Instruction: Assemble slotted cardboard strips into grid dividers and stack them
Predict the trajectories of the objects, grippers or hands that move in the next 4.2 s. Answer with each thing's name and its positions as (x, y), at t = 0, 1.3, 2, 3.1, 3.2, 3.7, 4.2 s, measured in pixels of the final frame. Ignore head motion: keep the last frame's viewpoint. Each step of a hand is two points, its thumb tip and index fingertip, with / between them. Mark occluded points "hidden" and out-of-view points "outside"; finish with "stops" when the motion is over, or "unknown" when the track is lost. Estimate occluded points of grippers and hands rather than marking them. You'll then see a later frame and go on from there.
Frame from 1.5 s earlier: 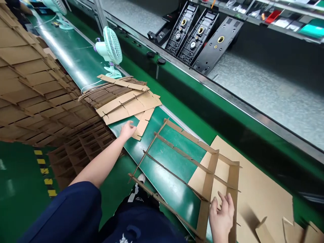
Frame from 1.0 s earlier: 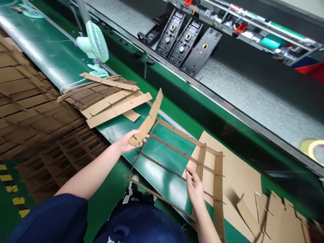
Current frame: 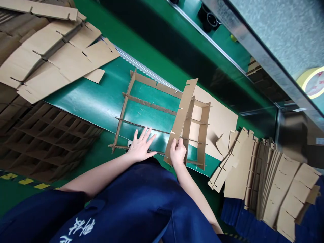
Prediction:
short slotted cardboard strip: (181, 120) (172, 122) (171, 124) (172, 127) (172, 128) (171, 129) (172, 131)
left hand: (156, 151)/(156, 134) (155, 155)/(156, 136) (156, 155)/(156, 136) (157, 156)/(157, 137) (157, 156)/(157, 137) (168, 111)/(172, 106) (171, 89)/(178, 88)
right hand: (176, 140)/(174, 143) (168, 139)/(168, 139) (168, 137)/(170, 138) (174, 114)/(177, 111) stops

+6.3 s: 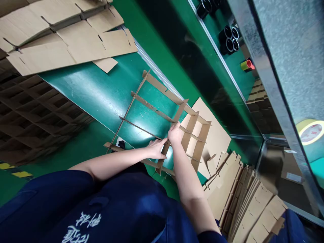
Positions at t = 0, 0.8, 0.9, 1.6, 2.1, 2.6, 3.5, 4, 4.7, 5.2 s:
cardboard grid divider: (159, 132) (164, 127) (165, 129) (168, 132) (167, 132) (166, 136) (169, 131) (168, 131) stops
short slotted cardboard strip: (75, 53) (75, 53) (75, 53) (75, 53) (79, 51) (91, 48) (174, 120) (163, 116) (158, 118) (156, 120)
left hand: (166, 159)/(170, 138) (155, 162)/(164, 161) (155, 162)/(165, 161) (122, 117)/(125, 111) (89, 78)/(76, 64) (78, 66)/(58, 46) (137, 129)/(138, 113) stops
right hand: (173, 126)/(178, 123) (176, 124)/(181, 120) (176, 124)/(181, 120) (178, 109)/(186, 106) (190, 121)/(194, 115) (172, 142)/(178, 134) (167, 131)/(165, 134) (158, 129)/(158, 131) (155, 127)/(153, 130) (155, 127)/(155, 127)

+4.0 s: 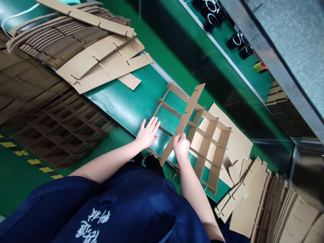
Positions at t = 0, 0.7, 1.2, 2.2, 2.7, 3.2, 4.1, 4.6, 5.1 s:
cardboard grid divider: (187, 137) (187, 137) (185, 138) (185, 138) (185, 138) (183, 137) (173, 136) (201, 133) (183, 140)
short slotted cardboard strip: (190, 136) (190, 136) (190, 136) (190, 136) (190, 136) (190, 136) (192, 145) (219, 142) (199, 152)
short slotted cardboard strip: (183, 124) (178, 126) (176, 127) (176, 127) (175, 127) (173, 129) (171, 133) stops
left hand: (159, 136)/(160, 122) (158, 136)/(160, 122) (158, 135)/(160, 122) (167, 157)/(170, 144) stops
right hand: (179, 136)/(178, 137) (176, 134)/(174, 137) (176, 134)/(175, 134) (172, 121)/(180, 113) (184, 104)/(191, 95) (189, 101)/(195, 93) (217, 183)/(223, 172) (215, 177)/(225, 168) (222, 167)/(220, 167)

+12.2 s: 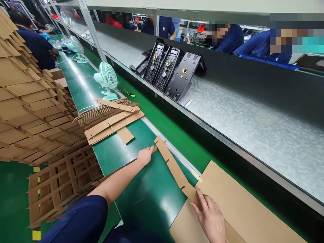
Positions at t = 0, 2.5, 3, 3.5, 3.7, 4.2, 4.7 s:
short slotted cardboard strip: (127, 166) (143, 155) (142, 154) (137, 158) stops
long slotted cardboard strip: (188, 189) (209, 190) stops
long slotted cardboard strip: hidden hidden hidden (201, 197) (179, 200) (183, 192) (188, 185)
left hand: (149, 155)/(153, 147) (149, 161)/(153, 147) (146, 161)/(152, 149) (145, 155)/(151, 149) (146, 155)/(149, 149) (148, 153)/(149, 151) (149, 151)/(151, 150)

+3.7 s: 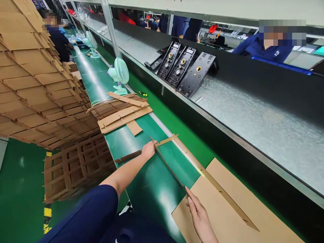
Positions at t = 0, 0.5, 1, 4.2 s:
long slotted cardboard strip: (184, 188) (188, 181) (192, 176) (199, 202)
left hand: (153, 147)/(156, 143) (155, 146)/(156, 144) (156, 144)/(158, 143) (141, 152)/(143, 145)
right hand: (189, 199)/(186, 187) (193, 195)/(192, 183) (192, 187)/(199, 176) (179, 216)/(174, 198)

